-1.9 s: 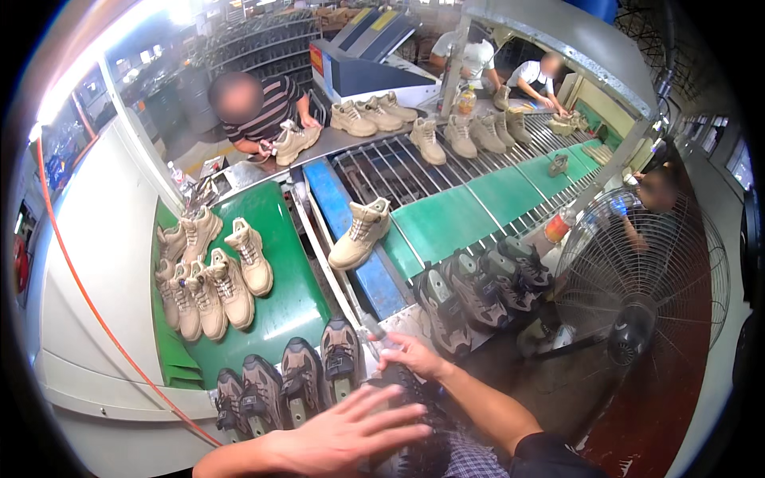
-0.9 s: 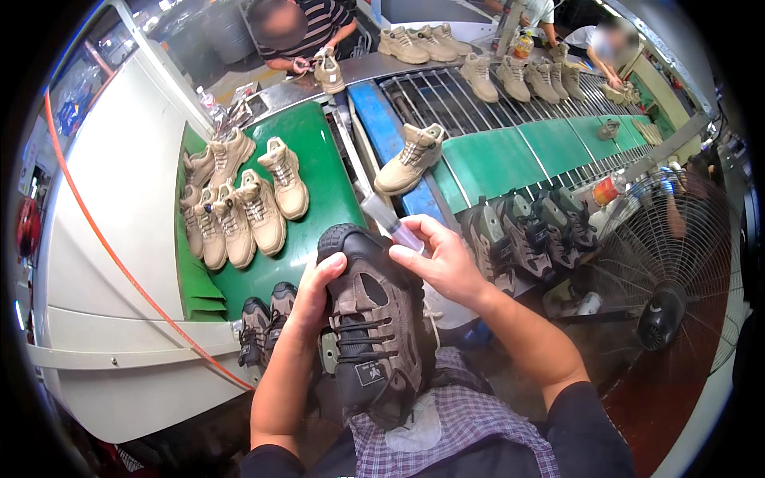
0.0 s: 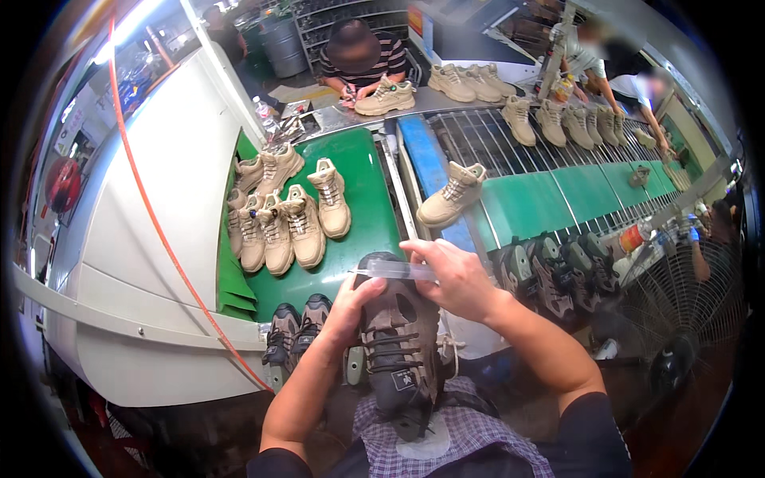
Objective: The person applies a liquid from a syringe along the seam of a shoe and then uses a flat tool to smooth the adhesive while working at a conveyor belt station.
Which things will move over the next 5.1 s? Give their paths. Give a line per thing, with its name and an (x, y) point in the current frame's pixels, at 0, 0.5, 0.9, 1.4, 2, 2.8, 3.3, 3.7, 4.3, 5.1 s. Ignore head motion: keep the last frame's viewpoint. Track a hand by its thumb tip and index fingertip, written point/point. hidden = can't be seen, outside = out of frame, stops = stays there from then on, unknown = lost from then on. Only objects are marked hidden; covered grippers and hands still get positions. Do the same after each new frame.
clear plastic syringe: (397, 270) (436, 244) (406, 268) (432, 245) (456, 292) (426, 283) (443, 276) (447, 271) (441, 278) (507, 175)
brown and black hiking shoe: (398, 344) (395, 348) (399, 350) (400, 346) (391, 350) (394, 346) (397, 334) (390, 336) (384, 338) (381, 342)
left hand: (379, 280)/(386, 268) (369, 286)/(382, 276) (376, 285)/(387, 273) (378, 284)/(391, 274) (359, 293)/(377, 286) (363, 294)/(379, 283) (368, 289)/(389, 274) (357, 293)/(380, 281) (346, 296)/(370, 285) (343, 291)/(371, 288)
right hand: (421, 277)/(408, 243) (428, 266)/(426, 253) (417, 282)/(413, 259) (434, 270)/(430, 241) (474, 319)/(464, 278) (457, 314)/(448, 274) (460, 304)/(452, 263) (456, 302)/(457, 266) (452, 308)/(450, 277) (515, 185)/(498, 178)

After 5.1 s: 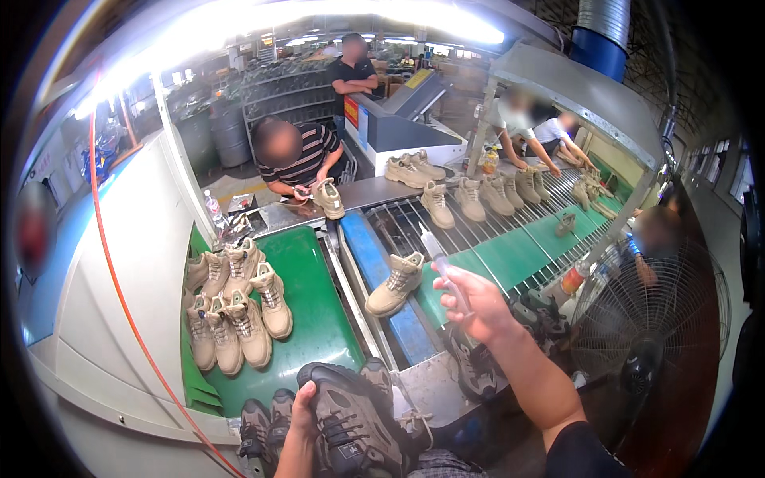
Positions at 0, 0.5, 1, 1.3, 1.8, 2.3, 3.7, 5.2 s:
clear plastic syringe: (442, 265) (389, 355) (389, 368) (394, 358) (387, 367) (364, 375) (385, 395) (402, 351)
left hand: (309, 383)/(334, 378) (310, 384)/(331, 377) (312, 378)/(336, 373) (313, 375)/(338, 371) (305, 377)/(331, 373) (316, 381)/(336, 373) (314, 386)/(339, 377) (291, 393)/(324, 379)
right hand: (451, 273)/(435, 269) (404, 371)/(392, 358) (409, 388)/(394, 357) (410, 375)/(402, 348) (404, 384)/(392, 360) (390, 394)/(371, 367) (429, 413)/(400, 390) (418, 375)/(412, 333)

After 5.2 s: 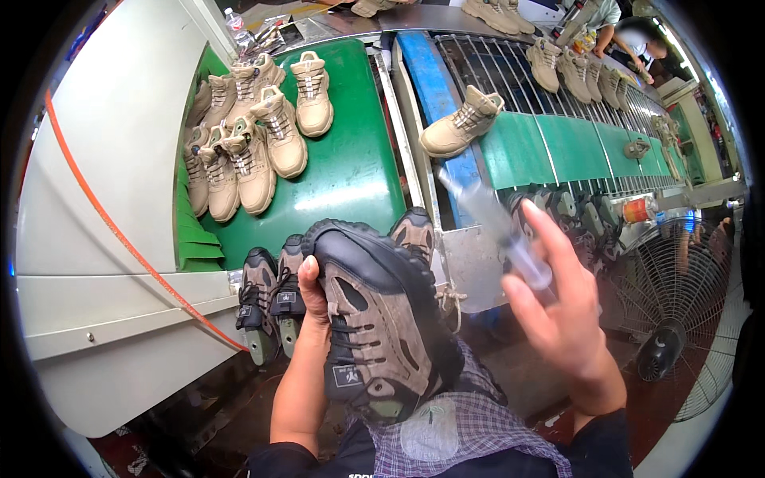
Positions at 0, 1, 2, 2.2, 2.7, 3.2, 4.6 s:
clear plastic syringe: (502, 233) (449, 218) (513, 207) (531, 212) (539, 215) (543, 215) (554, 319)
brown and black hiking shoe: (382, 320) (426, 315) (459, 300) (507, 300) (511, 305) (506, 310) (487, 268)
left hand: (302, 257)/(351, 234) (368, 254)/(429, 246) (426, 220)/(449, 225) (454, 234)/(472, 236) (461, 258)/(467, 253) (456, 263)/(471, 246) (460, 222)/(448, 214)
right hand: (513, 281)/(528, 209) (447, 253)/(439, 228) (502, 232)/(501, 220) (517, 244)/(505, 236) (526, 241)/(508, 231) (530, 242)/(523, 227) (545, 334)/(546, 329)

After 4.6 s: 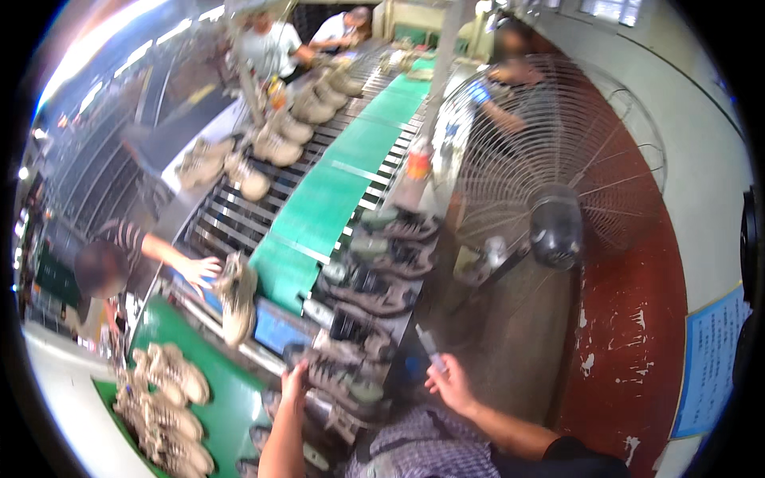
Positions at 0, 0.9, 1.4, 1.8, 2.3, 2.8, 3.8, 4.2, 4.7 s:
clear plastic syringe: (430, 349) (449, 335) (452, 279) (313, 278) (209, 363) (225, 411) (217, 388) (198, 395) (222, 431)
brown and black hiking shoe: (338, 382) outside stops
brown and black hiking shoe: (349, 331) (361, 330) (368, 331) (333, 414) (295, 470) outside outside outside outside
left hand: (306, 361)/(301, 359) (344, 328)/(348, 316) (336, 371)/(313, 346) (332, 444)/(316, 422) (227, 440)/(236, 409) (239, 464)/(250, 437) (230, 452)/(231, 413) (209, 454)/(228, 424) outside/(227, 460)
right hand: (433, 370)/(435, 360) (444, 354)/(446, 348) (445, 309)/(442, 294) (325, 307)/(315, 298) (233, 383)/(223, 382) (242, 433)/(239, 420) (239, 422)/(236, 392) (223, 419)/(220, 393) (234, 451)/(234, 444)

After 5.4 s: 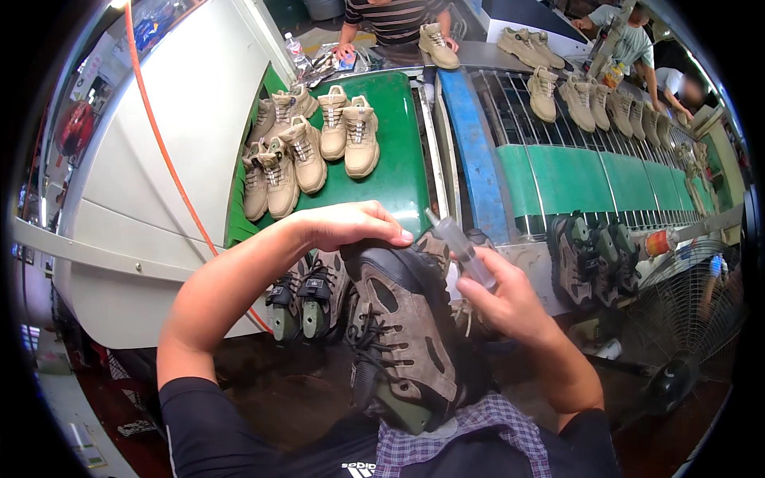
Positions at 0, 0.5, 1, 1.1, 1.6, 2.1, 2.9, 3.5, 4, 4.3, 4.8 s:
clear plastic syringe: (463, 251) (472, 271) (456, 248) (464, 253) (487, 271) (495, 263) (481, 254) (543, 259) (534, 243) (541, 252) (549, 259)
brown and black hiking shoe: (406, 335) (421, 331) (431, 328) (432, 327) (439, 325) (440, 325) (447, 323) (447, 322) (469, 313) stops
left hand: (410, 236)/(397, 254) (442, 238)/(433, 255) (464, 235)/(450, 254) (468, 236)/(453, 254) (473, 239)/(464, 252) (469, 238)/(459, 253) (480, 237)/(468, 254) (473, 236)/(463, 251) (477, 201)/(477, 222) (452, 262)/(465, 218) (474, 286)/(475, 213)
right hand: (462, 284)/(457, 256) (495, 308)/(479, 253) (511, 292)/(479, 248) (515, 296)/(484, 252) (536, 325)/(508, 273) (543, 314)/(515, 258) (536, 302)/(507, 254) (562, 302)/(548, 240) (525, 269)/(534, 240) (531, 278)/(534, 254) (538, 282)/(547, 252)

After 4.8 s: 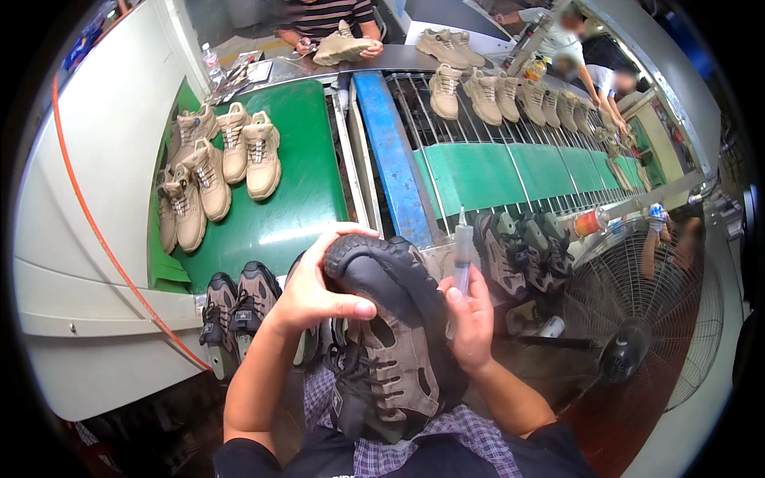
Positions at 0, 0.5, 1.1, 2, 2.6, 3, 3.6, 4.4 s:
clear plastic syringe: (461, 265) (467, 266) (481, 260) hidden hidden hidden hidden hidden
brown and black hiking shoe: (388, 337) (404, 332) (425, 325) (466, 338) (460, 335) (443, 340) (375, 317) (388, 327)
left hand: (377, 313)/(371, 231) (415, 291)/(398, 227) (383, 238)/(415, 225) (427, 276)/(452, 260) (422, 261)/(445, 252) (410, 261)/(431, 252) (353, 241)/(372, 238) (364, 247)/(382, 243)
right hand: (452, 291)/(459, 258) (456, 299)/(470, 270) (471, 288)/(474, 260) (477, 284)/(464, 266) (470, 282)/(456, 265) (460, 285)/(447, 268) (413, 281)/(413, 260) (431, 283)/(426, 263)

